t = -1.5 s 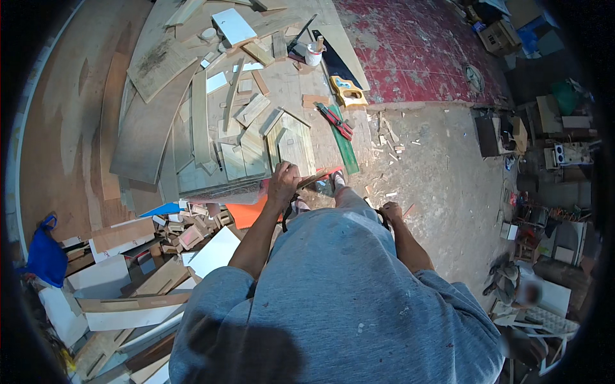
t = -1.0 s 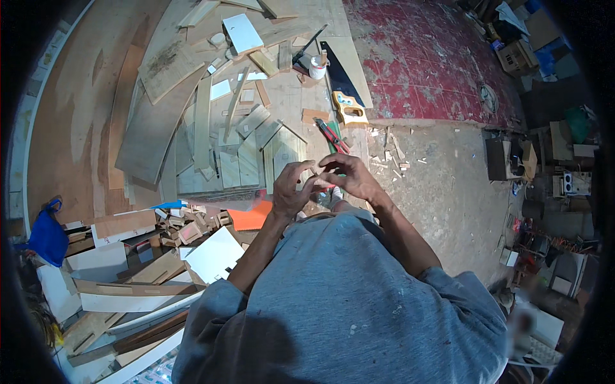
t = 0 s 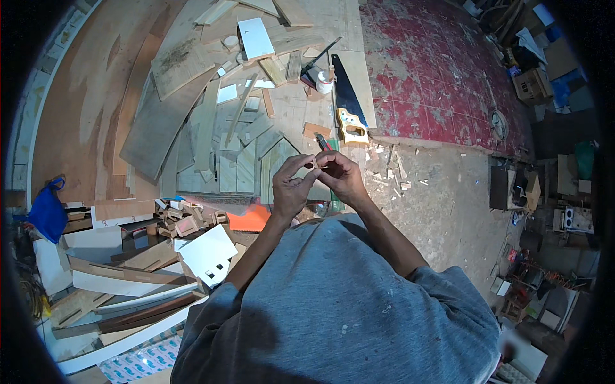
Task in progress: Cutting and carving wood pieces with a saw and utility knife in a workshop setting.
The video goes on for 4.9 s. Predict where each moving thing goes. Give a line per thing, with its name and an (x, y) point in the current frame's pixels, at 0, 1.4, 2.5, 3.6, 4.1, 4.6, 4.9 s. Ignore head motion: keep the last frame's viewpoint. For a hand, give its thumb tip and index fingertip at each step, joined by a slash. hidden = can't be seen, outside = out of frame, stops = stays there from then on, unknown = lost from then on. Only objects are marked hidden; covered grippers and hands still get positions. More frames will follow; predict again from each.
red utility knife: (323, 144) (333, 200) (327, 222) (301, 205) (366, 236) (364, 246) (359, 241)
green ruler: (335, 175) (323, 176) (323, 185) (317, 114) (311, 111) stops
left hand: (318, 172)/(315, 156) (331, 189)/(334, 197) (322, 198)/(330, 207) (300, 199)/(306, 206) (332, 206)/(335, 197) (327, 177)/(328, 169) (327, 178)/(328, 167)
right hand: (315, 174)/(318, 164) (328, 208)/(337, 198) (326, 220)/(332, 213) (337, 144)/(341, 129) (355, 241)/(358, 232) (355, 252)/(356, 244) (353, 245)/(353, 238)

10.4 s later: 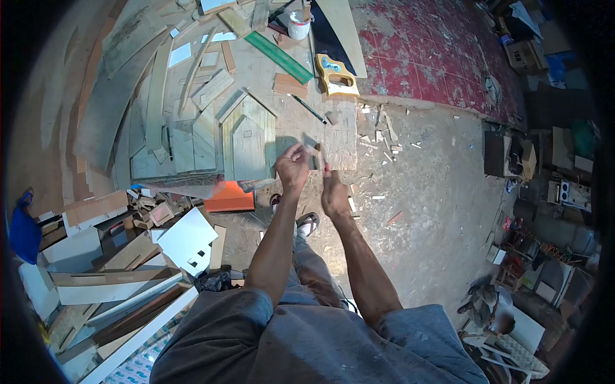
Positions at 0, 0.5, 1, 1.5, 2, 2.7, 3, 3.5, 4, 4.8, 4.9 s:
small wood piece: (311, 150) (323, 145) (323, 145) (323, 145) (323, 145) (323, 145) (323, 145) (323, 145) (322, 147) (322, 150) (316, 150)
red utility knife: (327, 170) (345, 183) (338, 182) (328, 189) (329, 194) (330, 182) (334, 182) (329, 180) (351, 179) (336, 145) (328, 143)
left hand: (306, 148)/(305, 145) (322, 142)/(319, 138) (342, 170)/(347, 175) (334, 169)/(340, 173) (332, 177)/(338, 181) (335, 159)/(340, 165) (336, 168)/(342, 174) (333, 171)/(339, 178) (323, 146)/(331, 138) (315, 153)/(317, 142) (313, 152)/(315, 142)
right hand: (329, 171)/(329, 175) (354, 175)/(339, 182) (336, 198)/(343, 187) (335, 206)/(335, 189) (329, 211)/(329, 196) (330, 201)/(332, 186) (333, 196)/(341, 191) (332, 198)/(338, 192) (351, 184)/(351, 187) (323, 150)/(322, 151) (319, 148)/(317, 149)

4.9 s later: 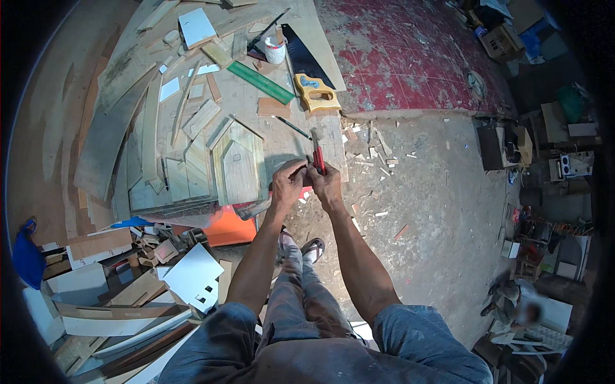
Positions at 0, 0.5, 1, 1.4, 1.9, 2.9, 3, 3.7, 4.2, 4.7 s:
red utility knife: (318, 159) (326, 171) (317, 179) (316, 179) (318, 176) (311, 183) (311, 182) (314, 188) stops
right hand: (310, 165)/(309, 167) (321, 175)/(319, 175) (318, 186)/(320, 182) (316, 186)/(320, 189) (319, 182)/(326, 187) (312, 190)/(317, 194) (311, 187)/(315, 193) (314, 195)/(317, 198) (312, 196)/(317, 198) (313, 201)/(318, 204)

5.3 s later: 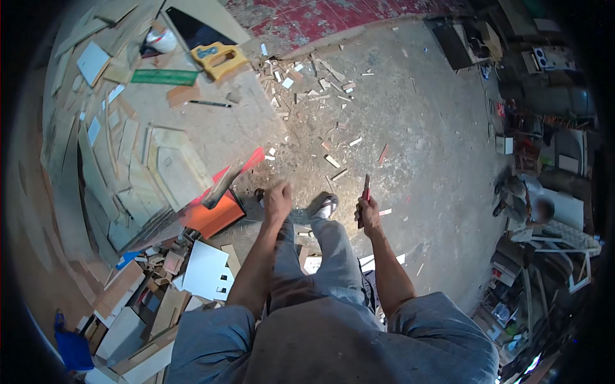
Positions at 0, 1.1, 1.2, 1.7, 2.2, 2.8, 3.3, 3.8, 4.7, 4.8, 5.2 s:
small wood piece: hidden hidden hidden (327, 146) (217, 164) (175, 177) (164, 133) (150, 131) (192, 131) (200, 131) (220, 138)
red utility knife: (364, 200) (358, 172) (357, 174) (362, 152) (253, 161) (205, 167) (185, 77) (171, 94) (219, 106) (231, 110) (240, 135)
left hand: (286, 185)/(285, 188) (326, 135)/(325, 134) (328, 136)/(326, 136) (319, 142)/(324, 134) (211, 171)/(214, 151) (164, 183)/(172, 162) (152, 142)/(169, 121) (142, 142)/(142, 126) (198, 141)/(182, 125) (205, 139)/(190, 128) (226, 137)/(217, 129)
right hand: (360, 197)/(359, 198) (354, 173)/(354, 178) (352, 176)/(352, 180) (347, 156)/(347, 154) (238, 180)/(236, 170) (184, 187)/(182, 173) (166, 114)/(166, 119) (160, 130)/(152, 121) (204, 126)/(197, 123) (210, 127)/(207, 125) (237, 134)/(237, 134)

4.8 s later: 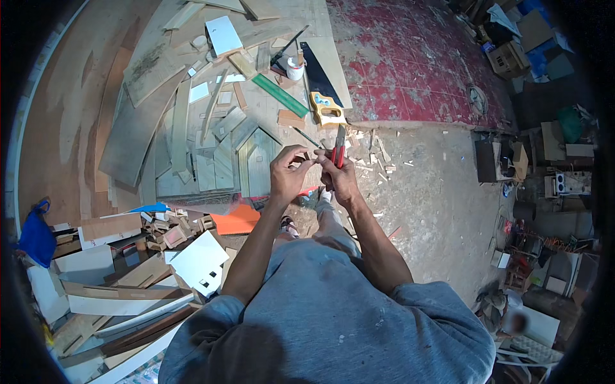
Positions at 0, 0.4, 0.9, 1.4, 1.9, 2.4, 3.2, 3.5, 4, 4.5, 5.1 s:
small wood piece: (311, 156) (301, 164) stops
red utility knife: (337, 155) (318, 169) (314, 168) (313, 175) (311, 174) (311, 172) stops
left hand: (312, 162)/(307, 150) (306, 165)/(302, 156) (304, 165)/(302, 159) stops
right hand: (320, 157)/(315, 154) (319, 168)/(315, 168) (314, 168)/(309, 165) (314, 178)/(314, 173) (312, 178)/(313, 172) (311, 173)/(312, 173) (314, 171)/(320, 173) stops

